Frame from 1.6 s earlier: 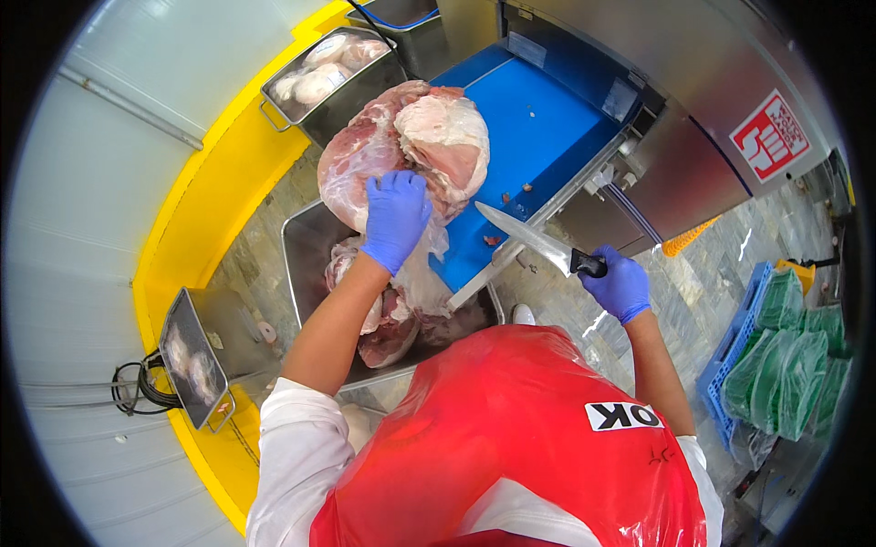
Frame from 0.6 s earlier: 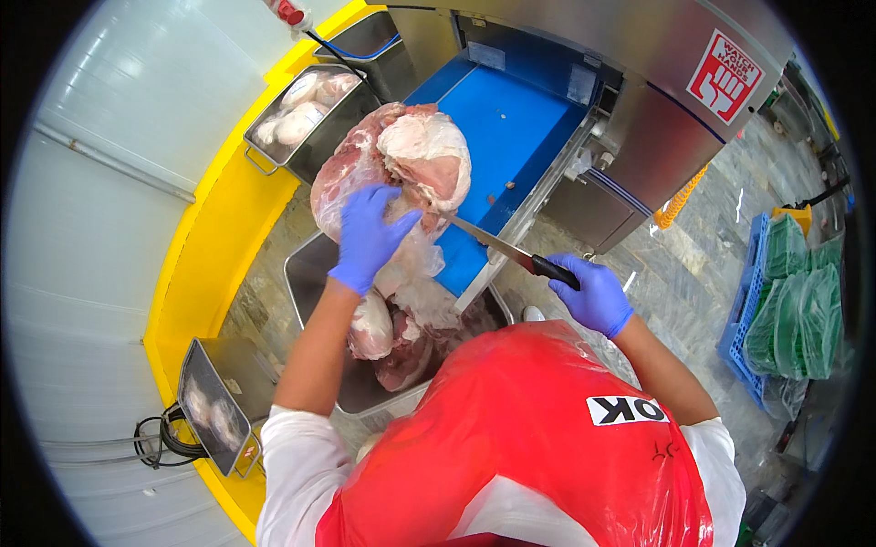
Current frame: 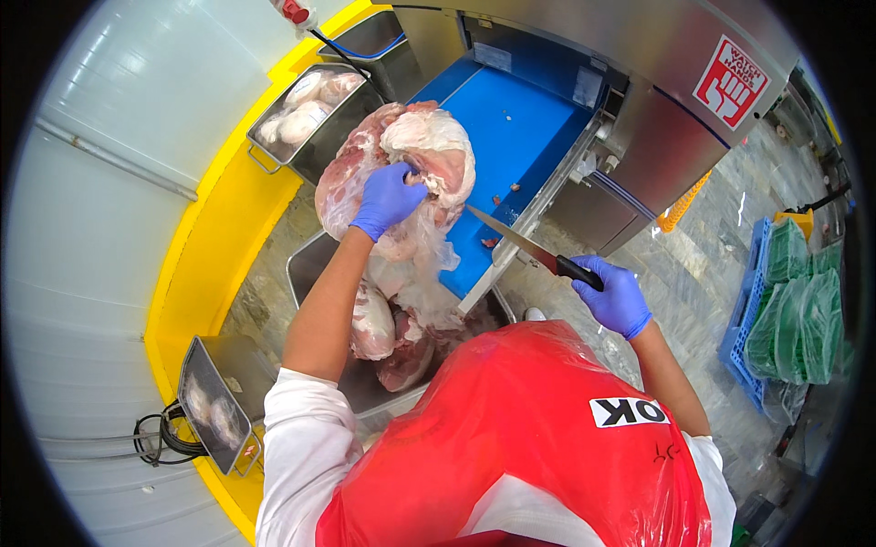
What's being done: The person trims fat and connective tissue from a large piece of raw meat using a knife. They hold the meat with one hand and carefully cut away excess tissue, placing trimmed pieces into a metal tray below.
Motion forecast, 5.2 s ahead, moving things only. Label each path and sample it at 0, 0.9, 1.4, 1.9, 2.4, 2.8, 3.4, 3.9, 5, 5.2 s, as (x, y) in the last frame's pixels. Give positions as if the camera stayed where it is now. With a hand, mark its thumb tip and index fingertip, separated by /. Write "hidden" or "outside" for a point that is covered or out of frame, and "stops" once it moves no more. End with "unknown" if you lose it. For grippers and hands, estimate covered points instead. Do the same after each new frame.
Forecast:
black-handled knife: (537, 250) (506, 228) (489, 223) (507, 238) (522, 230) (546, 249) (527, 223) (537, 236) (518, 248) (515, 250)
small trimmed piece of fat: hidden hidden hidden hidden (446, 181) (446, 168) (390, 84) (235, 194) hidden hidden
left hand: (425, 184)/(411, 180) (426, 172)/(416, 148) (423, 145)/(408, 112) (418, 150)/(400, 110) (435, 197)/(446, 134) (452, 175)/(448, 157) (406, 96)/(412, 90) (237, 192)/(241, 187) (430, 226)/(417, 203) (416, 216)/(402, 193)
right hand: (576, 284)/(573, 263) (548, 265)/(544, 243) (523, 252)/(509, 227) (537, 263)/(527, 247) (576, 262)/(564, 248) (584, 280)/(577, 257) (572, 268)/(567, 236) (577, 275)/(572, 246) (550, 284)/(547, 256) (546, 281)/(543, 257)

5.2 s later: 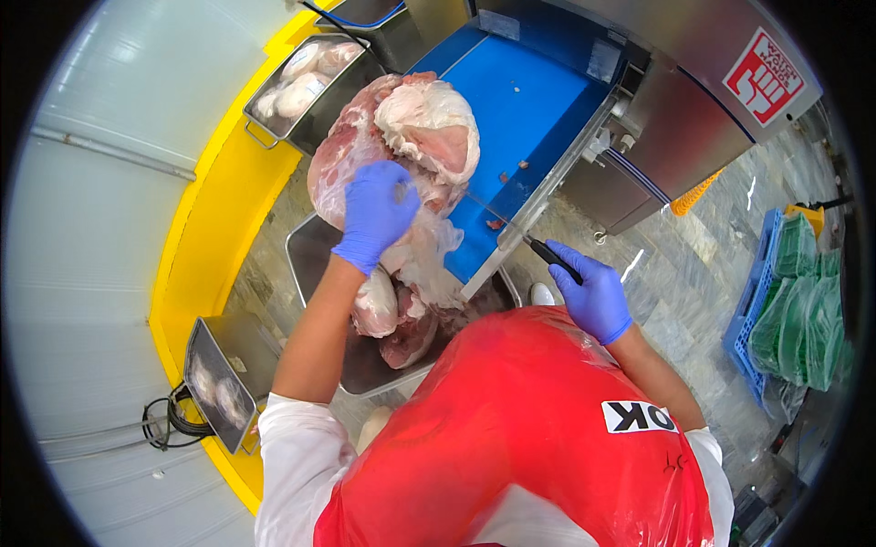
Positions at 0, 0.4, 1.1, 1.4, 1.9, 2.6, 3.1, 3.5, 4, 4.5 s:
black-handled knife: (521, 235) (527, 238) (486, 245) (463, 248) (474, 234) (505, 261) (518, 263) (511, 230) (496, 180) (473, 162)
large piece of raw meat: (393, 156) (401, 160) (401, 163) (404, 164) (404, 162) (403, 150) (398, 152) (393, 154) (400, 156) (415, 161)
left hand: (415, 197)/(399, 171) (419, 158)/(397, 92) (426, 149)/(398, 93) (431, 140)/(395, 91) (438, 191)/(431, 139) (425, 211)/(431, 195) (402, 189)/(402, 182) (416, 202)/(418, 193) (403, 159)/(375, 140) (389, 136)/(342, 115)
right hand: (554, 270)/(552, 245) (556, 270)/(554, 245) (491, 301)/(499, 267) (445, 300)/(467, 268) (462, 269)/(475, 246) (517, 301)/(516, 274) (546, 305)/(545, 260) (531, 271)/(528, 238) (561, 218)/(539, 185) (545, 198)/(501, 163)

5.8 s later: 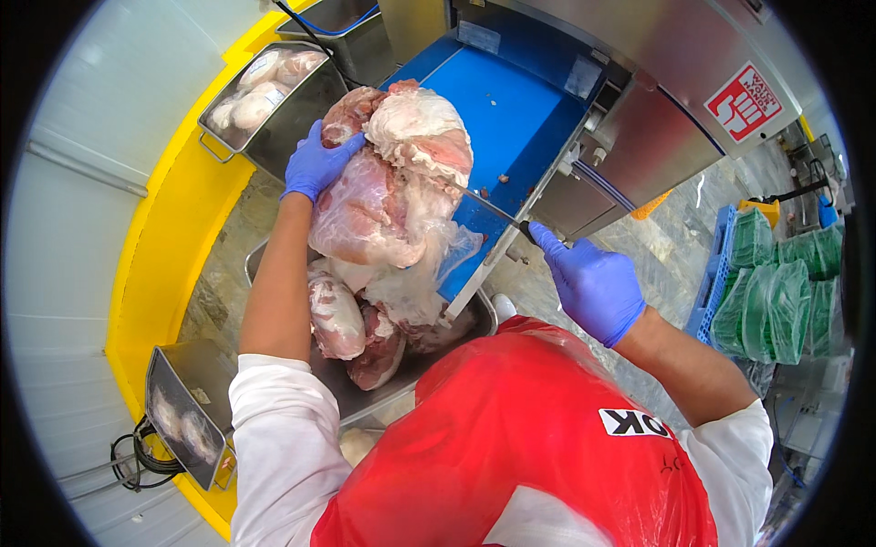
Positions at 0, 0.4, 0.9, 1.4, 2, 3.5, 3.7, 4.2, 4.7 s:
black-handled knife: (506, 217) (503, 182) (516, 183) (511, 192) (517, 199) (519, 173) (515, 176) (514, 227) (510, 228)
left hand: (363, 141)/(314, 123) (362, 146)/(313, 129) (357, 147)/(316, 126) (355, 144)/(315, 124) (357, 139)/(317, 118) (356, 148)/(317, 126) (356, 146)/(317, 125) (358, 142)/(320, 125) (391, 175)/(363, 169)
right hand: (567, 271)/(536, 225) (566, 205)/(537, 179) (560, 184)/(536, 167) (556, 196)/(535, 176) (583, 230)/(553, 201) (565, 163)/(538, 154) (558, 160)/(534, 154) (554, 235)/(549, 225) (545, 245)/(545, 223)

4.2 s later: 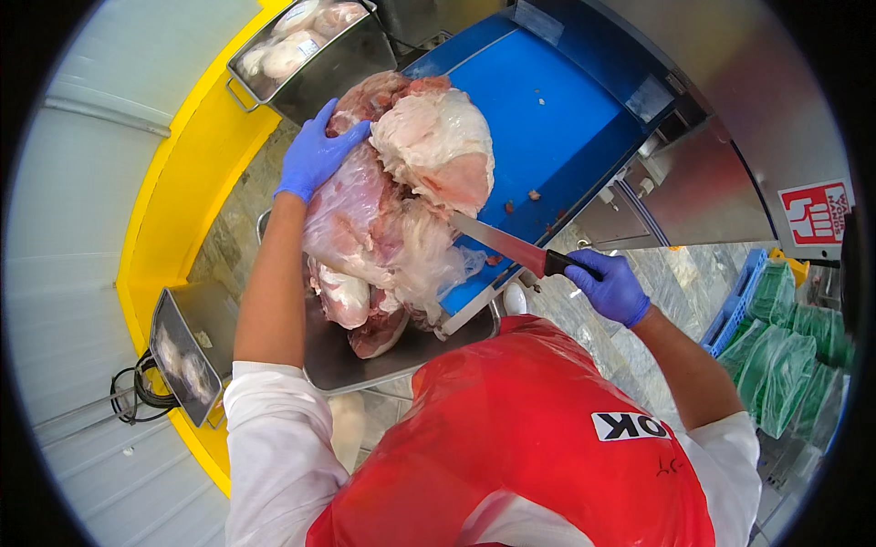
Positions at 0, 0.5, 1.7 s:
left hand: (368, 129)/(332, 102) (394, 183)/(364, 171) (429, 269)/(428, 256)
right hand: (567, 273)/(565, 259) (554, 282)/(560, 259) (556, 289)/(569, 283)

